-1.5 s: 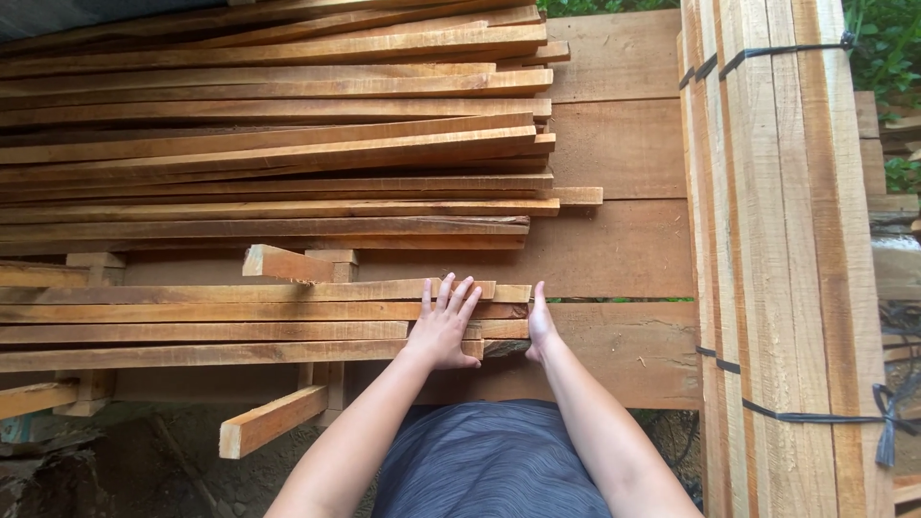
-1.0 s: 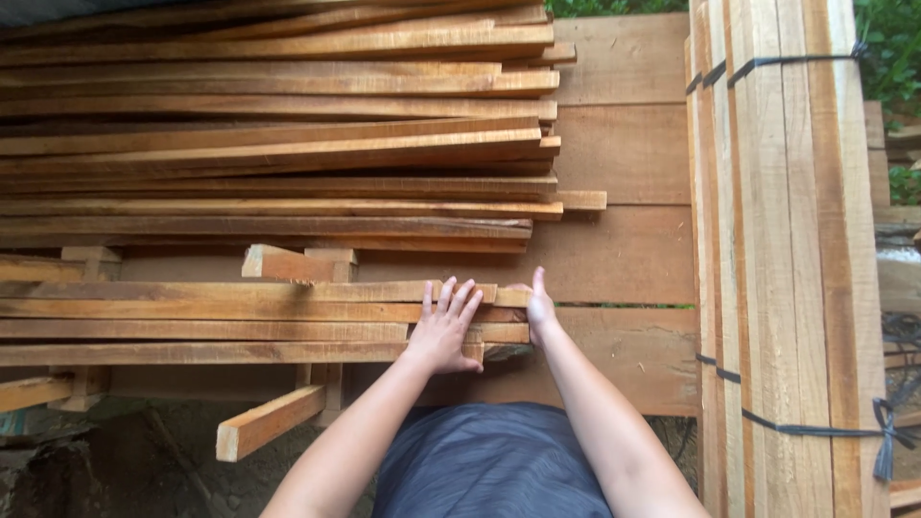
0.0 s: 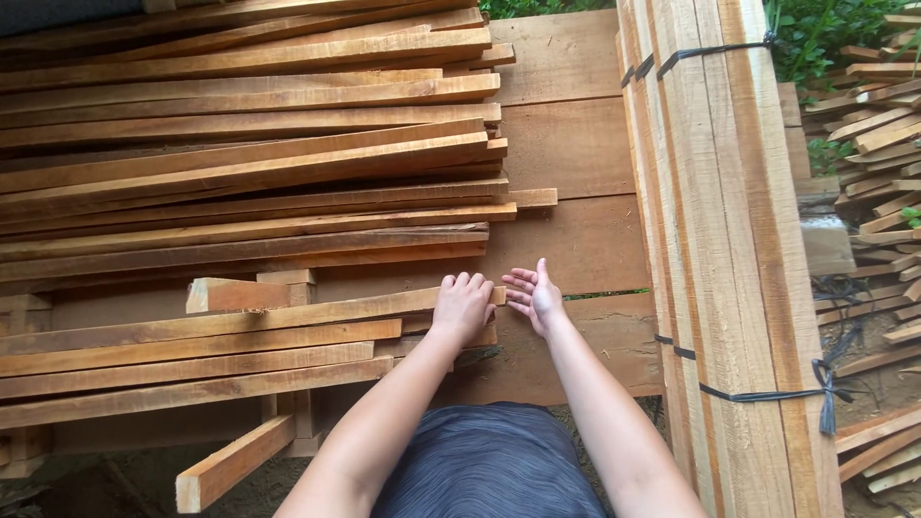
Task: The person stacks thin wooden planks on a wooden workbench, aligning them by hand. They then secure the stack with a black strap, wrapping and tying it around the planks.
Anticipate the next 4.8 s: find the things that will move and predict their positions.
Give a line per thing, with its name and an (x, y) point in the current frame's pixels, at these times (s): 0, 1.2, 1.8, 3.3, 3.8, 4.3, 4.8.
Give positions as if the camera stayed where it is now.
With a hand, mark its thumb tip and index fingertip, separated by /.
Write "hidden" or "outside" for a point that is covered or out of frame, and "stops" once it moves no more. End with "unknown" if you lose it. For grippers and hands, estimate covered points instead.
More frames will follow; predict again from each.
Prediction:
stack of thin wooden planks: (237, 354) (233, 352) (213, 356) (225, 357) (226, 356) (219, 359) (251, 365)
left hand: (494, 309)/(486, 291) (428, 289)/(421, 273) (428, 377)/(419, 320) (407, 298)/(383, 277) (406, 297)/(384, 287) (409, 296)/(385, 283) (426, 395)/(423, 316)
right hand: (544, 259)/(512, 270) (488, 304)/(497, 298) (433, 377)/(437, 315) (434, 379)/(436, 313) (437, 378)/(425, 318) (483, 375)/(488, 318) (545, 371)/(542, 309)

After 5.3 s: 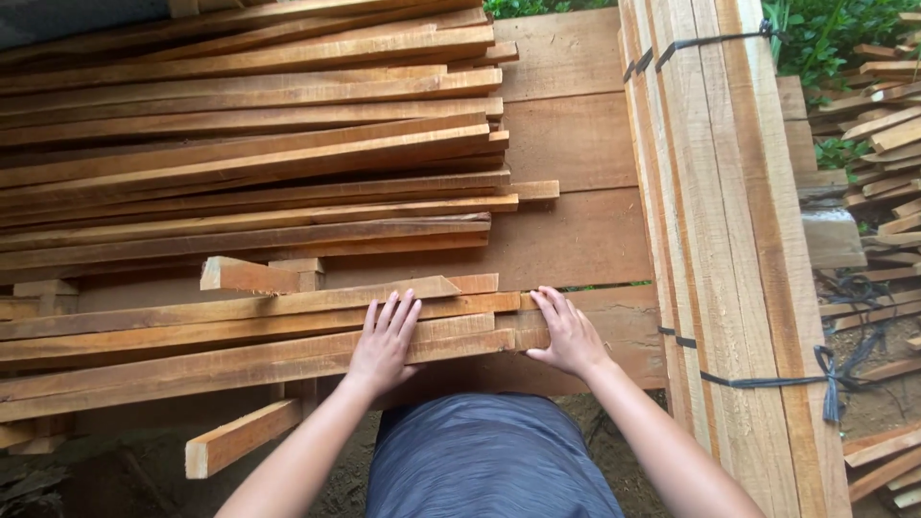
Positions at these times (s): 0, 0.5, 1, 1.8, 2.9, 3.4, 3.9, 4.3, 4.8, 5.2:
left hand: (417, 374)/(418, 303) (401, 370)/(411, 323) (429, 313)/(394, 269) (507, 278)/(480, 263) (478, 274)/(464, 289) (480, 282)/(466, 287) (478, 282)/(465, 288) (478, 282)/(465, 288) (478, 283)/(466, 289) (485, 292)/(471, 262)
right hand: (527, 357)/(536, 294) (518, 320)/(541, 293) (534, 248)/(521, 269) (536, 243)/(514, 272) (515, 251)/(484, 278) (567, 259)/(544, 280) (518, 263)/(494, 285) (505, 268)/(500, 288) (516, 261)/(486, 276) (566, 271)/(549, 284)

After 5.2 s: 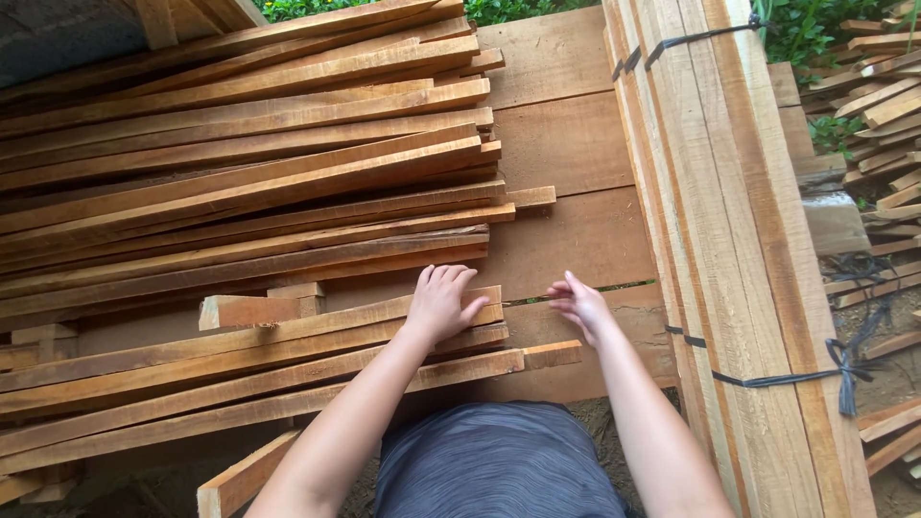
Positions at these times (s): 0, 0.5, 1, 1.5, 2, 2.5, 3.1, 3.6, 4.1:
stack of thin wooden planks: (252, 376) (241, 379) (233, 388) (178, 406) (173, 392) (167, 384) (172, 381) (170, 382) (177, 388)
left hand: (484, 302)/(467, 272) (451, 396)/(430, 332) (440, 392)/(419, 330) (361, 379)/(358, 332) (231, 440)/(207, 381) (213, 428)/(203, 385) (205, 422)/(193, 362) (209, 424)/(198, 363) (241, 418)/(198, 355)
right hand: (566, 273)/(550, 288) (571, 294)/(548, 311) (496, 323)/(502, 312) (358, 373)/(363, 352) (306, 421)/(307, 365) (318, 404)/(303, 352) (316, 406)/(299, 342) (315, 404)/(292, 342) (282, 409)/(287, 342)

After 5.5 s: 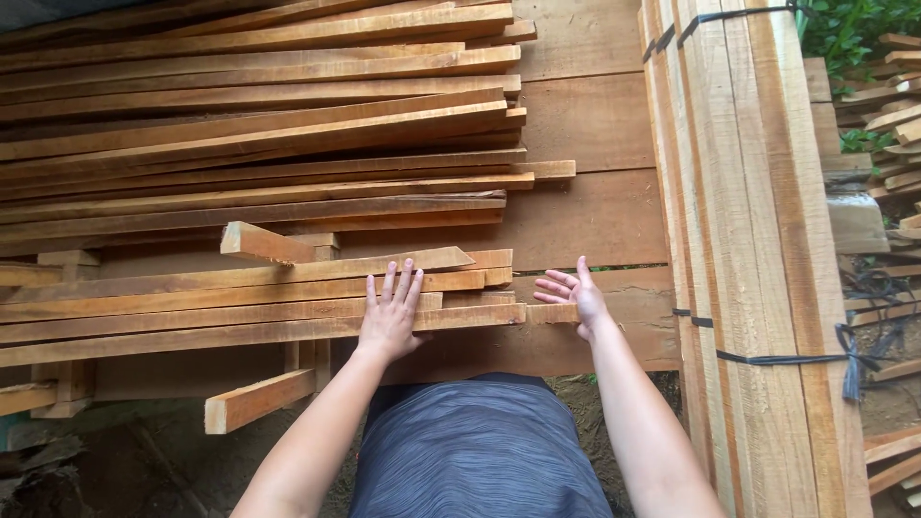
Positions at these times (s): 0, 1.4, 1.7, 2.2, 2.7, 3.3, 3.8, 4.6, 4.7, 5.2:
stack of thin wooden planks: (252, 307) (249, 301) (240, 306) (243, 300) (241, 303) (251, 298) (277, 307) (270, 313) (271, 312) (276, 303)
left hand: (427, 342)/(418, 270) (430, 341)/(422, 269) (430, 342)/(421, 272) (433, 297)/(399, 245) (430, 285)/(405, 251) (451, 281)/(428, 259) (501, 278)/(478, 257) (499, 281)/(474, 267) (499, 281)/(476, 262) (490, 293)/(478, 254)
right hand: (586, 259)/(548, 272) (527, 246)/(520, 268) (517, 231)/(492, 253) (480, 246)/(492, 229) (456, 294)/(445, 244) (539, 285)/(534, 236) (531, 212)/(526, 231) (502, 232)/(486, 250) (501, 236)/(484, 251) (576, 217)/(552, 234)

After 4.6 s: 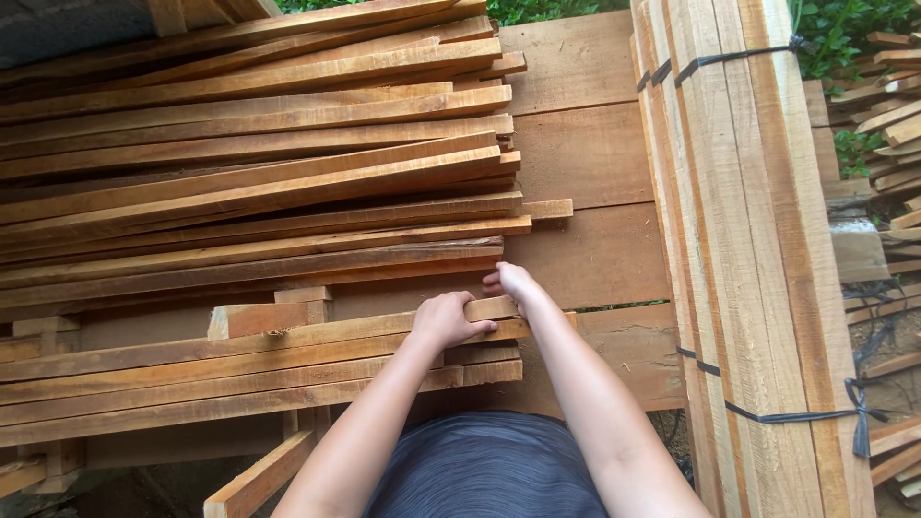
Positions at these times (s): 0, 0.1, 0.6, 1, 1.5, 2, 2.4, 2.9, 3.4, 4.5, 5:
stack of thin wooden planks: (259, 374) (260, 372) (263, 371) (261, 369) (265, 372) (258, 373) (255, 370) (233, 382) (226, 378) (250, 379) (249, 374)
left hand: (497, 328)/(470, 309) (498, 328)/(472, 303) (488, 341)/(474, 296) (489, 350)/(472, 298) (490, 351)/(473, 299) (490, 350)/(476, 294) (488, 349)/(471, 299) (407, 316)/(403, 298) (400, 386)/(387, 340) (480, 391)/(471, 310) (478, 386)/(473, 308)
right hand: (498, 262)/(482, 280) (497, 266)/(480, 281) (575, 250)/(551, 266) (565, 260)/(535, 271) (537, 267)/(506, 271) (524, 278)/(495, 285) (514, 279)/(494, 291) (467, 323)/(478, 302) (415, 389)/(412, 340) (541, 268)/(525, 286) (517, 273)/(493, 289)

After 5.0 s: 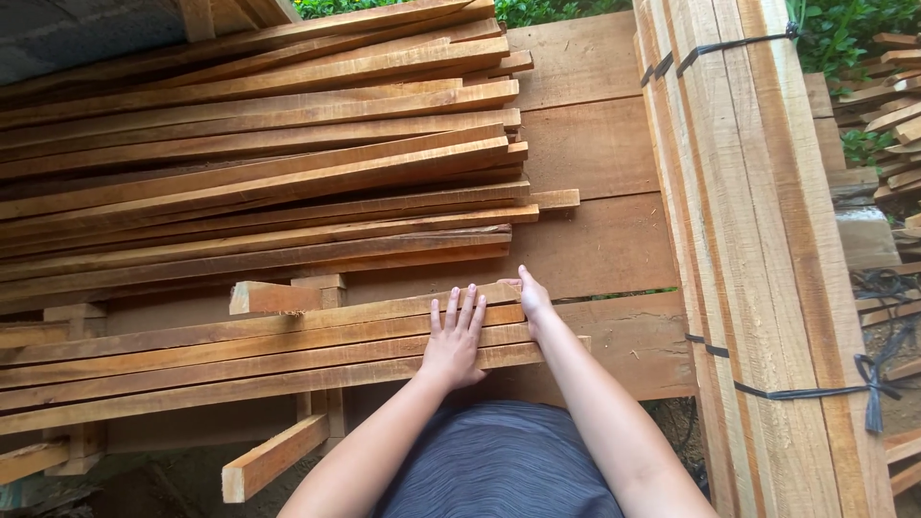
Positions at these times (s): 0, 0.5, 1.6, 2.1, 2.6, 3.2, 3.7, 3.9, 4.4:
stack of thin wooden planks: (262, 357) (267, 358) (262, 356) (260, 356) (258, 355) (255, 357) (212, 375) (217, 368) (204, 366)
left hand: (483, 373)/(478, 295) (483, 377)/(478, 297) (483, 375)/(475, 294) (478, 374)/(473, 293) (488, 312)/(459, 275) (465, 296)/(452, 275) (359, 333)/(358, 308) (304, 354)/(275, 311) (292, 378)/(253, 322)
right hand: (520, 265)/(498, 282) (529, 267)/(500, 277) (546, 287)/(514, 295) (521, 296)/(503, 298) (522, 267)/(500, 275) (539, 263)/(536, 273) (361, 348)/(369, 302) (350, 345)/(375, 296) (355, 346)/(382, 301)

